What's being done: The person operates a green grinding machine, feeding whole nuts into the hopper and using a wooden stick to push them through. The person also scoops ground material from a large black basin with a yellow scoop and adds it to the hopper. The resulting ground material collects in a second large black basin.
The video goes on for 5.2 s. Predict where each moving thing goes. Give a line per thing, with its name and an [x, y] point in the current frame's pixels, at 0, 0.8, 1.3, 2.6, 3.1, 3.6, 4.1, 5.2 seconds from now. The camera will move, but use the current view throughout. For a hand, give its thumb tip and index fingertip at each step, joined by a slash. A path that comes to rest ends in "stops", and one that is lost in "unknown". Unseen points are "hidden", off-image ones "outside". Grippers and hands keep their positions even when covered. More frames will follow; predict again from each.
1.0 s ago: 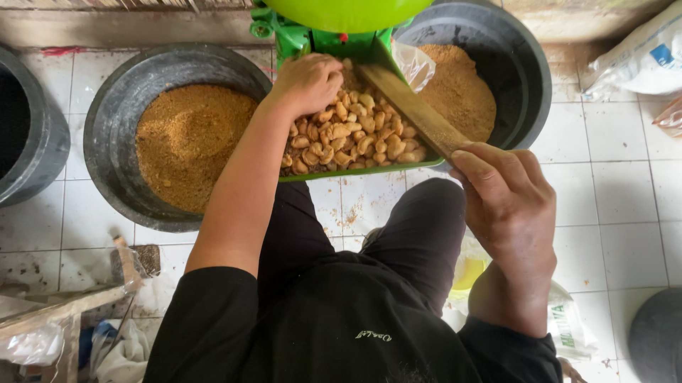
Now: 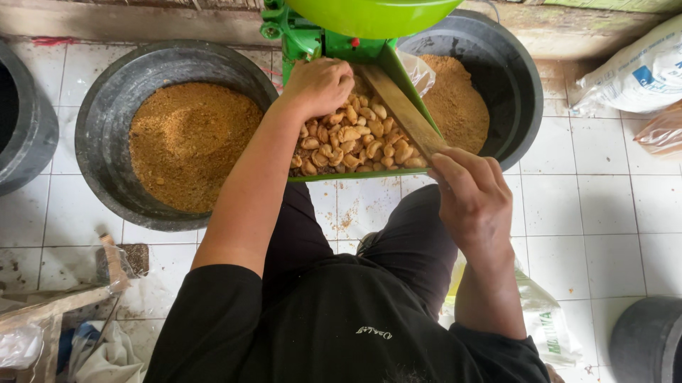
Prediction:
flat wooden stick: [410, 117] [537, 183] [499, 180] [419, 122] [409, 116] [441, 136] [443, 147] [457, 147]
left hand: [348, 79]/[345, 81] [397, 124]/[390, 121] [342, 162]/[346, 159] [349, 152]/[348, 133] [348, 151]/[346, 133] [347, 152]/[346, 131] [348, 154]/[347, 128] [346, 145]/[346, 125]
right hand: [423, 157]/[429, 150] [599, 270]/[617, 261] [553, 243]/[568, 234] [439, 154]/[457, 161] [435, 158]/[449, 153] [478, 187]/[492, 188] [471, 198]/[490, 198] [507, 220]/[521, 218]

